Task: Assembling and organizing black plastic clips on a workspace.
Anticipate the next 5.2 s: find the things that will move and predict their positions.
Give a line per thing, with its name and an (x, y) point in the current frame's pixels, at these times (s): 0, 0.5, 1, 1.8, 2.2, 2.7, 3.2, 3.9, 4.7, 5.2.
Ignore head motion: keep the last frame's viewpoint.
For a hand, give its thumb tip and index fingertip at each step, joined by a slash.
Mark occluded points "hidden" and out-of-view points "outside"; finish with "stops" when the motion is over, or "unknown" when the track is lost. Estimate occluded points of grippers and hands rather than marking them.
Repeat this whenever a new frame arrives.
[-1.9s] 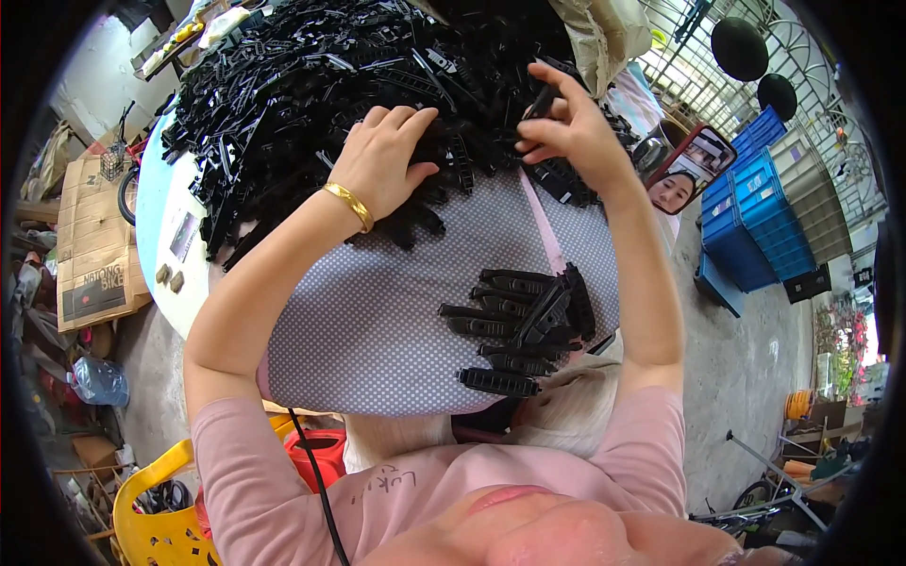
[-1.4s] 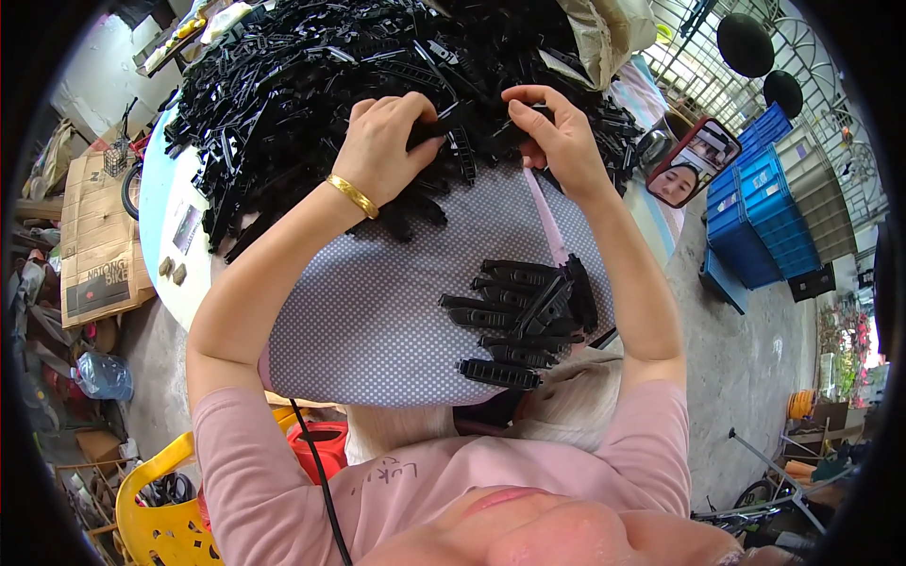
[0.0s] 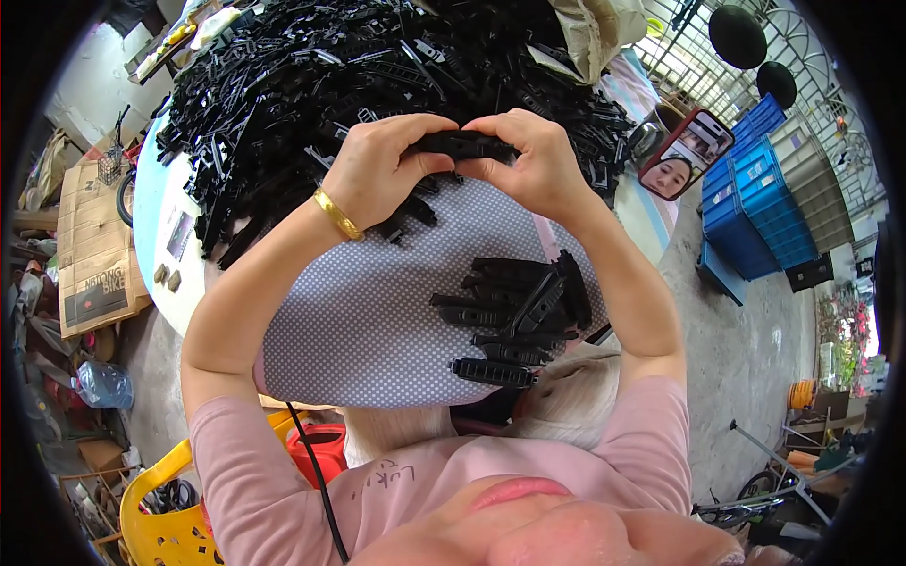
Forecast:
black plastic clip: (460, 144) (508, 254) (491, 210) (491, 210) (491, 210) (491, 210) (491, 210) hidden hidden hidden
black plastic clip: hidden hidden hidden (435, 129) (453, 130) (454, 128) (464, 140) (484, 247) stops
black plastic clip: hidden hidden hidden hidden hidden hidden hidden hidden (468, 131) (442, 117)
left hand: (443, 160)/(445, 124) (491, 271)/(504, 239) (419, 149)/(438, 134) (431, 97)/(449, 100) (422, 101)/(441, 109) (443, 147)/(445, 106) (444, 157)/(449, 121) (440, 193)/(475, 175) (442, 113)/(446, 100) (428, 91)/(448, 90)
right hand: (464, 170)/(467, 126) (538, 98)/(545, 90) (523, 97)/(533, 91) (462, 168)/(441, 132) (472, 145)/(462, 116) (462, 151)/(471, 104) (469, 162)/(474, 126) (504, 264)/(496, 238) (510, 136)/(505, 112) (510, 122)/(507, 81)

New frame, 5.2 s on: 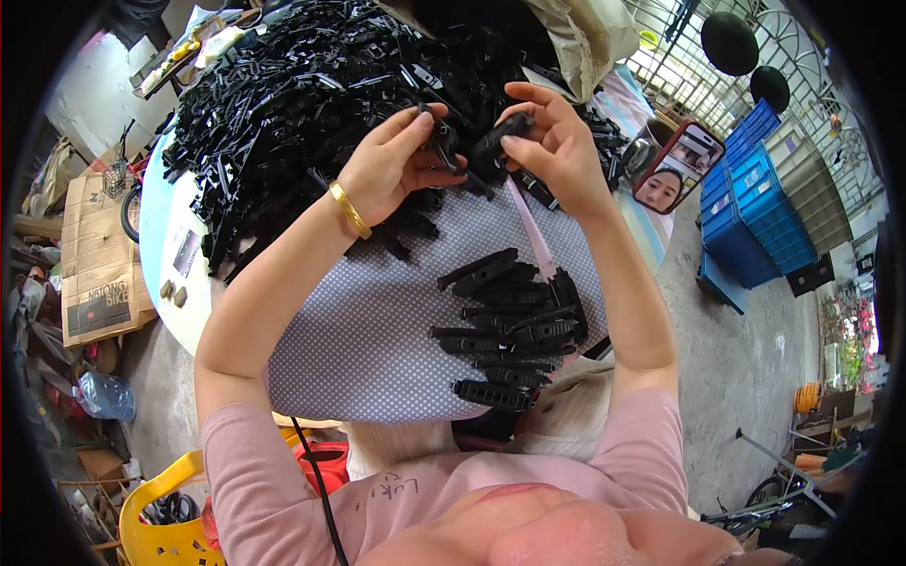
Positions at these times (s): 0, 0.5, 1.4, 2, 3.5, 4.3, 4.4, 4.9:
black plastic clip: (440, 140) (456, 174) (473, 163) (476, 249) stops
black plastic clip cover: (500, 140) (459, 159) hidden hidden hidden hidden hidden hidden
black plastic clip: hidden hidden hidden hidden (421, 114) (456, 130) stops
black plastic clip cover: hidden hidden hidden hidden (475, 108) (469, 133) (471, 134) hidden
left hand: (427, 115)/(446, 113) (443, 125)/(446, 156) (451, 181)/(464, 146) (414, 192)/(429, 155) (417, 115)/(421, 98) (433, 128)/(432, 100) (434, 123)/(429, 97) (440, 136)/(445, 105)
right hand: (505, 144)/(502, 104) (477, 185)/(461, 160) (474, 192)/(474, 144) (494, 250)/(482, 232) (491, 116)/(486, 91) (459, 148)/(460, 115) (459, 147)/(463, 110) (466, 160)/(471, 119)

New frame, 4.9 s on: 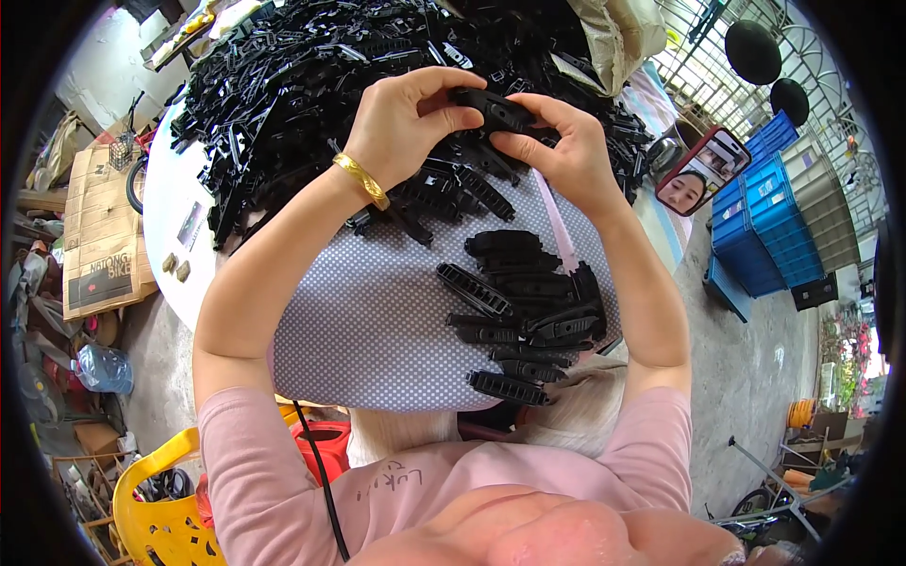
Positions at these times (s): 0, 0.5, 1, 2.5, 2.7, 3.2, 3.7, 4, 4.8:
black plastic clip: (493, 110) (500, 127) (529, 178) (517, 282) stops
black plastic clip: hidden hidden hidden (487, 138) (461, 107) (481, 129) (501, 124) (502, 116) (507, 206)
black plastic clip cover: hidden hidden hidden (488, 49) (537, 82) (503, 109) (510, 125) hidden hidden
left hand: (469, 117)/(476, 86) (483, 140)/(489, 109) (505, 201)/(521, 166) (468, 154)/(483, 117) (451, 102)/(470, 95) (473, 124)/(487, 109) (483, 132)/(475, 98) (477, 126)/(477, 98) (486, 214)/(494, 178)
right hand: (495, 144)/(502, 103) (518, 152)/(511, 126) (586, 102)/(557, 100) (486, 64)/(496, 49) (524, 88)/(526, 62) (500, 131)/(503, 100) (497, 141)/(504, 107) (494, 145)/(502, 100) (525, 220)/(519, 200)

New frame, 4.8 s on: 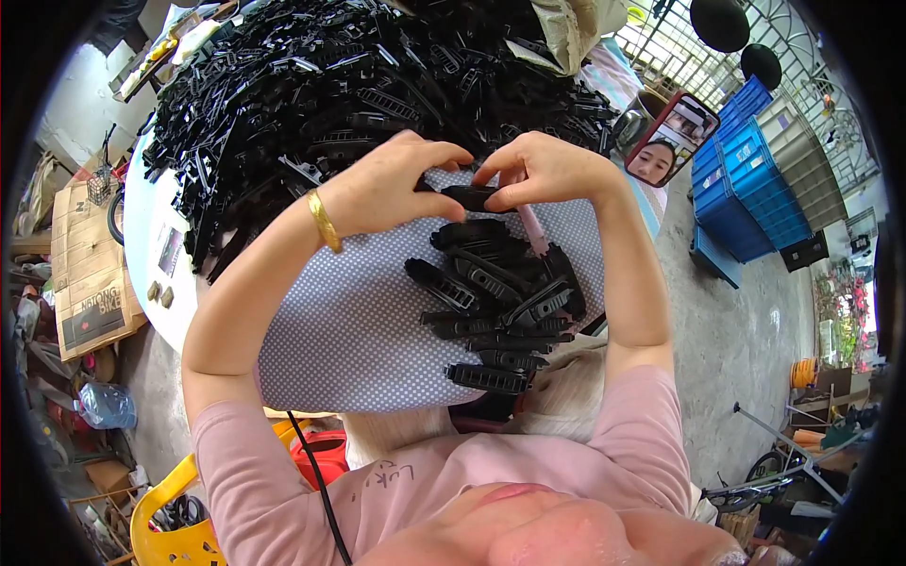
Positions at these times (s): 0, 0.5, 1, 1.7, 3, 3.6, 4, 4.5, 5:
black plastic clip: (469, 197) (504, 193) (504, 193) (504, 193) (504, 193) hidden hidden hidden hidden
black plastic clip: hidden (413, 122) (402, 115) (438, 142) (483, 213) (510, 226) (520, 227) stops
left hand: (449, 207)/(454, 170) (419, 141)/(425, 117) (406, 95)/(421, 97) (431, 114)/(442, 126) (487, 228)/(492, 195) (485, 222)/(493, 208) (476, 203)/(478, 179) (465, 179)/(468, 158) (466, 182)/(463, 162)
right hand: (489, 208)/(483, 189) (534, 74)/(539, 68) (522, 66)/(529, 62) (454, 117)/(450, 121) (506, 162)/(499, 158) (501, 89)/(501, 70) (486, 34)/(482, 34) (487, 100)/(485, 102) (496, 50)/(508, 45)

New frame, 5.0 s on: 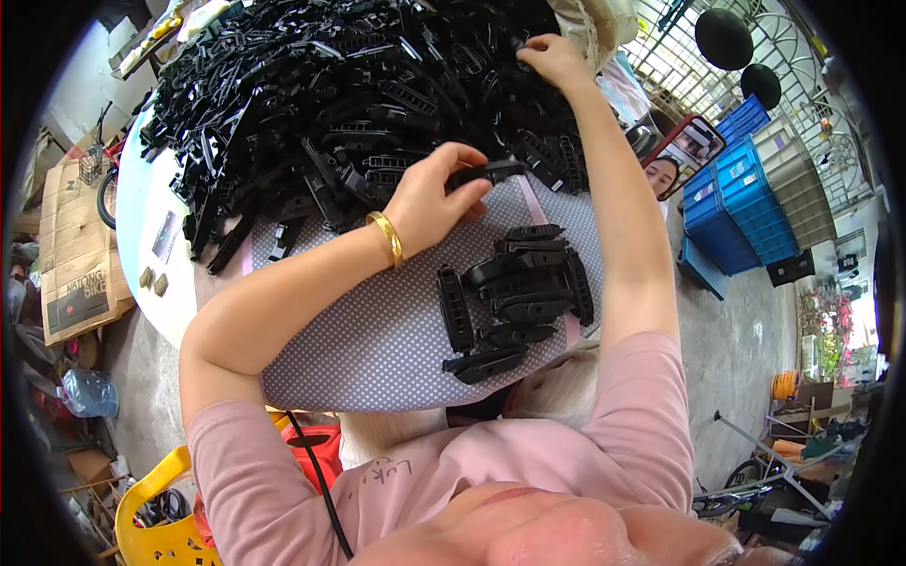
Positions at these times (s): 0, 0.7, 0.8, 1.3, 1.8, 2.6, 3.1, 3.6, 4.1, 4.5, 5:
black plastic clip: (486, 173) (466, 150) (460, 143) (466, 145) (484, 177) (504, 225) (504, 225) (504, 225) (504, 225) (504, 225) hidden
black plastic clip: hidden hidden hidden hidden hidden hidden (479, 116) (467, 112) (481, 128) (497, 185) (519, 217)
left hand: (483, 185)/(480, 165) (444, 157)/(457, 129) (455, 154)/(456, 128) (436, 157)/(453, 119) (472, 192)/(483, 160) (452, 176)/(470, 157) (445, 124)/(447, 108) (447, 129)/(443, 97) (453, 143)/(458, 109) (482, 193)/(480, 167) (504, 223)/(510, 217)
right hand: (514, 56)/(526, 52) (477, 136)/(464, 129) (471, 135)/(461, 125) (470, 178)/(463, 135) (511, 110)/(496, 98) (534, 65)/(543, 57) (497, 113)/(499, 85) (481, 129)/(481, 103) (475, 161)/(478, 112) (525, 89)/(510, 93) (507, 55)/(520, 48)

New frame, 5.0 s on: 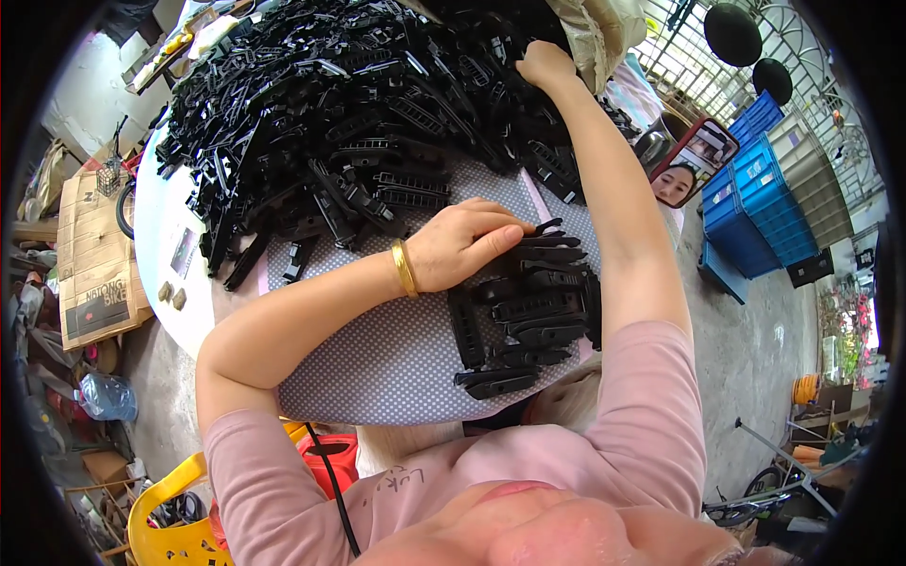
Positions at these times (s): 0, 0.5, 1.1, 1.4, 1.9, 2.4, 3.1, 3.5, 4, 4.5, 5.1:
black plastic clip cover: hidden (549, 63) (509, 143) (492, 160) (497, 161) (492, 172) hidden hidden hidden hidden hidden
black plastic clip: hidden hidden hidden (452, 170) (462, 179) (472, 174) (489, 178) (517, 215) (513, 240) stops
black plastic clip part: hidden hidden hidden hidden hidden hidden hidden (618, 182) (637, 177) hidden hidden
left hand: (515, 237)/(523, 229) (516, 235)/(525, 219) (484, 186)/(479, 154) (468, 174)/(465, 152) (459, 151)/(475, 155) (480, 185)/(470, 166) (481, 201)/(490, 160) (508, 230)/(517, 202) (513, 223)/(514, 212) (488, 180)/(489, 170) (485, 194)/(487, 169)
right hand: (515, 62)/(527, 54) (537, 77)/(550, 62) (520, 168)/(518, 138) (499, 183)/(499, 149) (502, 181)/(499, 147) (504, 194)/(492, 163) (506, 199)/(507, 162) (606, 188)/(623, 169) (644, 206)/(647, 174) (535, 96)/(536, 87) (497, 67)/(509, 58)

